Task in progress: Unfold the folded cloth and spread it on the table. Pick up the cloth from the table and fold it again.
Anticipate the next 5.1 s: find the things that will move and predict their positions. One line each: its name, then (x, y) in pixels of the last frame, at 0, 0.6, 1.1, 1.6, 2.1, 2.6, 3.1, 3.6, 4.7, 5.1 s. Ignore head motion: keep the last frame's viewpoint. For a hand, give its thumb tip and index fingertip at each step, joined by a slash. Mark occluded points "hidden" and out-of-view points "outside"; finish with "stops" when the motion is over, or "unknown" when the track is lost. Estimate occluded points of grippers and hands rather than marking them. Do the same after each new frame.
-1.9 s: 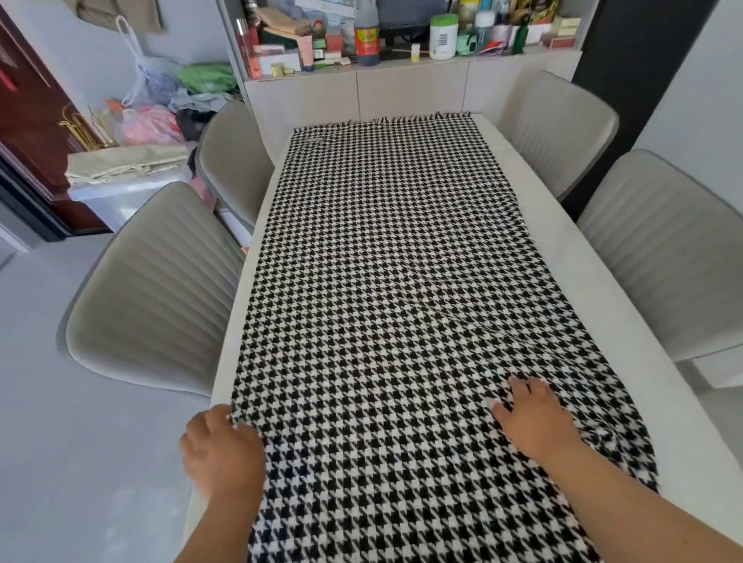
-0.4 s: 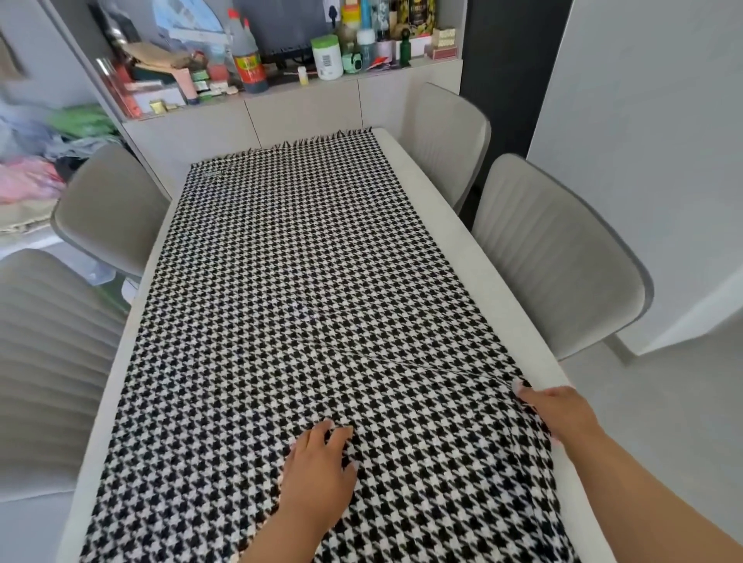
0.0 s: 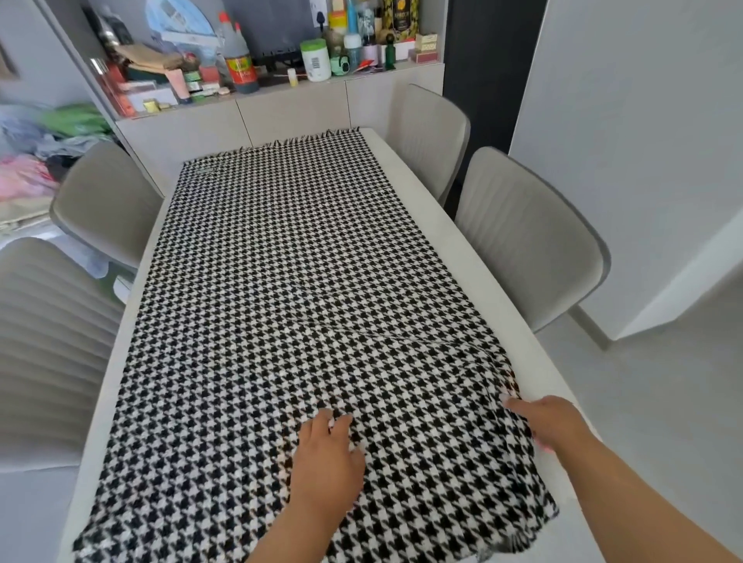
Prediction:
black and white houndstooth cloth: (296, 319) (293, 325) (309, 329) (313, 322) (306, 338) (306, 338) (306, 338) (306, 338) (313, 360) (325, 340)
left hand: (363, 439)/(348, 405) (380, 543)/(357, 496) outside/(200, 546) outside (344, 544)/(321, 505) (445, 535)/(422, 492) outside/(485, 541) outside outside outside
right hand: (502, 397)/(525, 421) (589, 437)/(593, 435) (457, 467)/(472, 418) (445, 475)/(463, 423) (488, 510)/(496, 467) (510, 492)/(517, 493) (543, 488)/(542, 486) (576, 552)/(567, 530) outside outside

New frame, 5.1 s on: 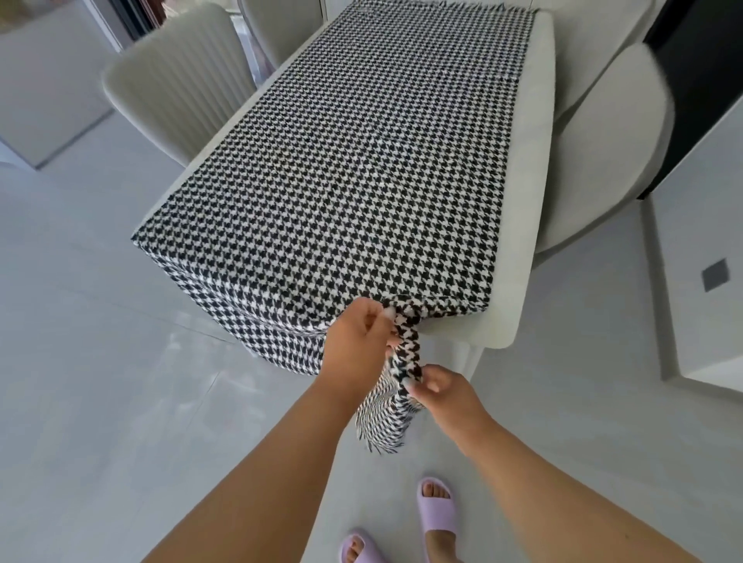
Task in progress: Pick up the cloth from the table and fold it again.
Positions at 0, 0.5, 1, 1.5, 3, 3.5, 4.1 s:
black and white houndstooth cloth: (371, 180) (370, 186) (368, 187) (369, 183) (375, 159) (376, 146) (374, 188)
left hand: (387, 305)/(386, 327) (378, 303)/(379, 330) (387, 320)/(382, 339) (339, 280)/(337, 301) (210, 288)/(215, 278) (169, 173)/(173, 165) outside
right hand: (399, 376)/(412, 395) (383, 369)/(392, 371) (387, 301)/(378, 320) (373, 342)/(371, 347) (381, 198)/(358, 142) (437, 96)/(432, 106) outside

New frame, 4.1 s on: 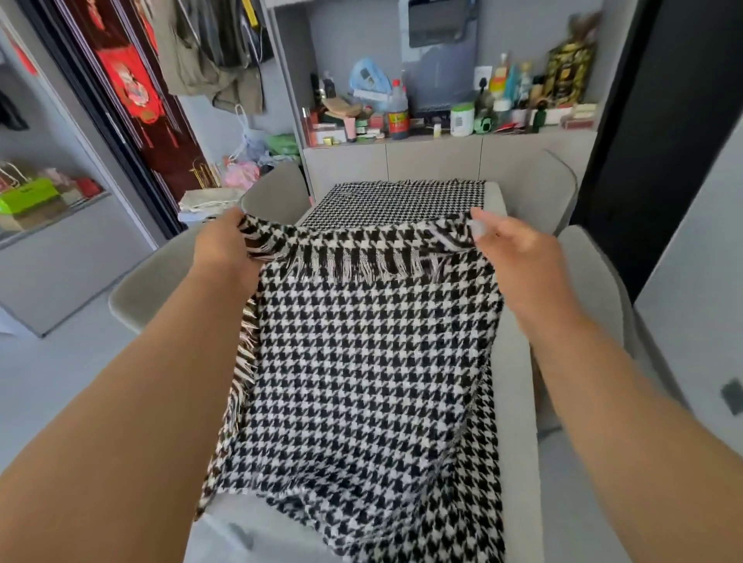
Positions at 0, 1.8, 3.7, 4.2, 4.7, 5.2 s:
black and white houndstooth cloth: (366, 348) (445, 214) (407, 218) (415, 228) (415, 228) (407, 246)
left hand: (252, 215)/(261, 218) (410, 107)/(399, 117) (433, 177)/(429, 180) (441, 218)/(443, 219) (443, 275)/(441, 277) (446, 298)/(453, 295)
right hand: (476, 224)/(470, 203) (512, 131)/(494, 150) (464, 169)/(467, 175) (461, 185)/(463, 189) (451, 221)/(458, 229) (455, 259)/(460, 264)

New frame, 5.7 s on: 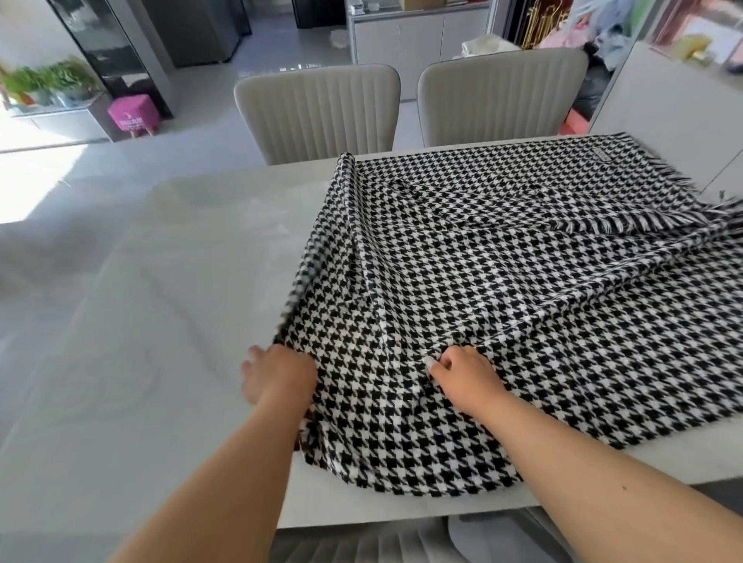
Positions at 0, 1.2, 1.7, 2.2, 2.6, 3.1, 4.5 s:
black and white houndstooth cloth: (511, 290) (494, 286) (499, 281) (505, 270) (382, 114) stops
left hand: (292, 365)/(275, 359) (234, 376)/(229, 398) (242, 427)/(228, 438) (239, 414)/(232, 431) (164, 464)/(157, 483) outside outside
right hand: (428, 359)/(440, 373) (431, 354)/(444, 374) (422, 364)/(440, 371) (382, 331)/(396, 356) (221, 340)/(237, 349) outside outside

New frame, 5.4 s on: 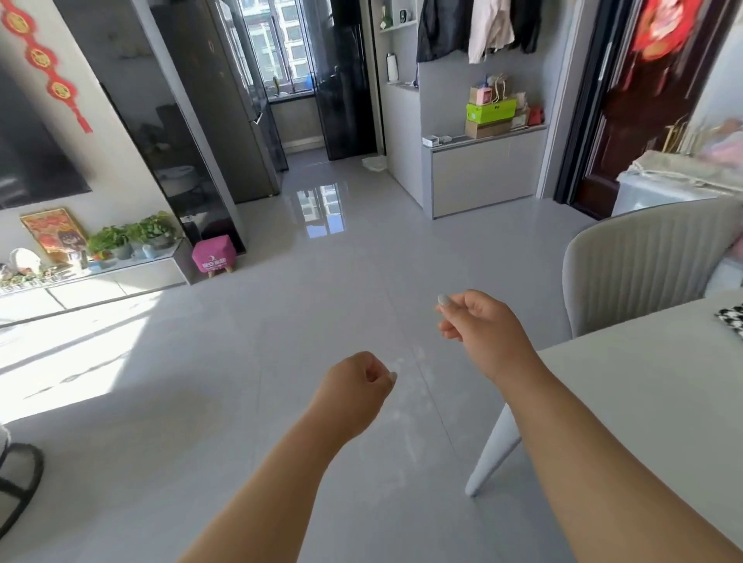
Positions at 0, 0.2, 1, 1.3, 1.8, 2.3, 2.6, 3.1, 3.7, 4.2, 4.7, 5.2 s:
black and white houndstooth cloth: (731, 319) (731, 319) (731, 319) (731, 319) (731, 319) (731, 319) (731, 319) (731, 319) (731, 319) (731, 319) outside outside
left hand: (390, 372)/(384, 384) (399, 320)/(393, 329) (419, 205)/(413, 211) (460, 190)/(455, 197) (549, 162)/(543, 168) (622, 141)/(617, 144) (676, 141)/(668, 144) outside outside outside outside outside
right hand: (441, 295)/(440, 317) (445, 255)/(444, 277) (453, 172)/(453, 187) (494, 162)/(491, 175) (593, 133)/(585, 140) (669, 117)/(660, 123) (721, 117)/(711, 130) outside outside outside outside outside

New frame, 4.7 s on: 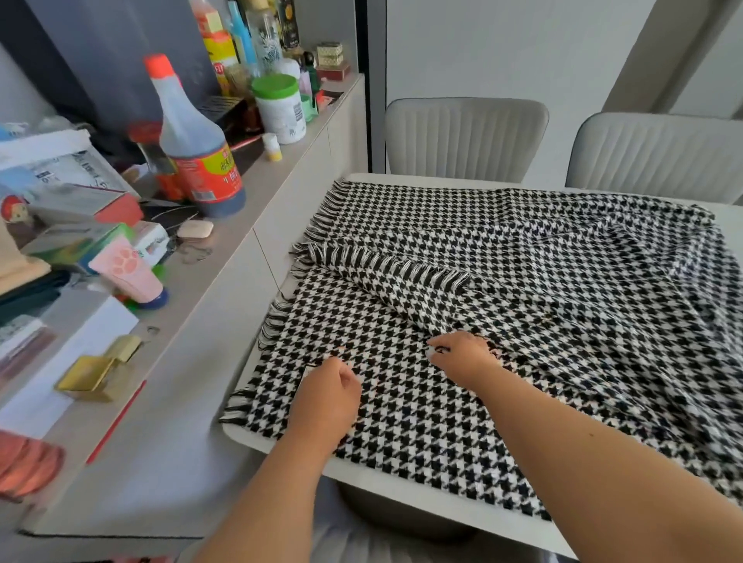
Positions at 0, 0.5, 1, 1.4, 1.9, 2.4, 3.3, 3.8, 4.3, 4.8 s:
black and white houndstooth cloth: (505, 313) (494, 321) (491, 320) (479, 319) (495, 320) (518, 326) (552, 328) (578, 337) (536, 335) (539, 329)
left hand: (353, 371)/(356, 381) (288, 360)/(298, 373) (397, 396)/(386, 380) (279, 386)/(280, 391) (248, 417)/(218, 428) (516, 392)/(510, 408) (561, 406)/(561, 421) (614, 455)/(605, 468) (578, 487)/(569, 480) (553, 482)/(544, 485)
right hand: (429, 349)/(430, 339) (350, 409)/(343, 422) (407, 389)/(412, 400) (395, 439)/(401, 409) (403, 429)/(409, 424) (606, 411)/(612, 431) outside outside (733, 486)/outside outside/(727, 494)

